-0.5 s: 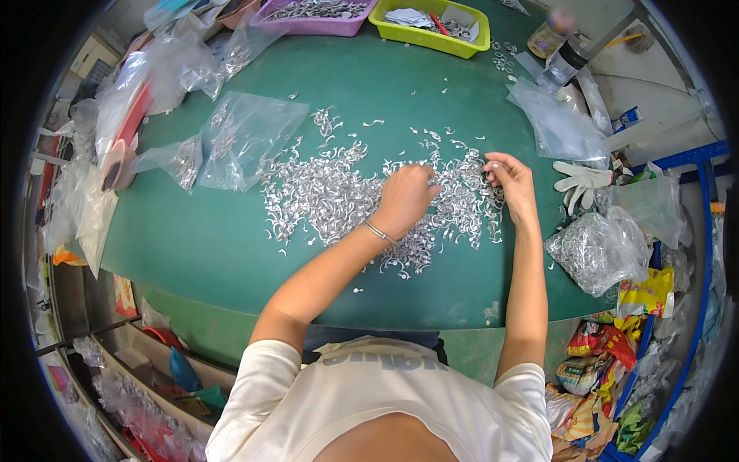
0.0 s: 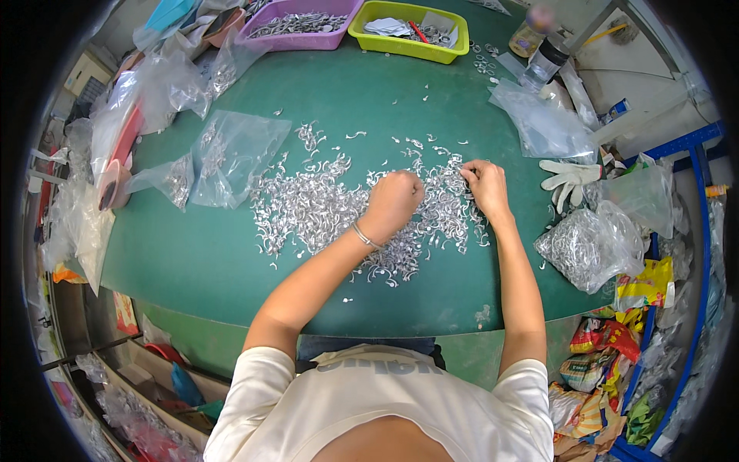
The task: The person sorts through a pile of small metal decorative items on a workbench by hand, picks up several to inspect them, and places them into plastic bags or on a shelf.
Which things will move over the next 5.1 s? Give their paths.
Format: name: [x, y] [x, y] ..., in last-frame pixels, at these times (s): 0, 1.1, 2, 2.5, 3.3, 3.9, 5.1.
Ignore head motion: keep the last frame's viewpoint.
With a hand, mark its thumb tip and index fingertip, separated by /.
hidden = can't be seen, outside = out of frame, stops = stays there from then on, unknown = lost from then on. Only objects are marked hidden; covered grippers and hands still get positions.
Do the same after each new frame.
bunch of small curved silver metal pieces: [466, 172] [501, 184] [491, 176] [490, 182] [481, 190] [486, 193] [509, 204]
left hand: [417, 190]/[416, 190] [410, 203]/[403, 213] [408, 210]/[402, 218] [407, 210]/[402, 218] [407, 209]/[405, 215] stops
right hand: [463, 171]/[468, 167] [498, 160]/[500, 177] [491, 175]/[492, 180] [484, 185]/[486, 184] [480, 187]/[484, 192] [486, 191]/[487, 198] [506, 193]/[507, 194]

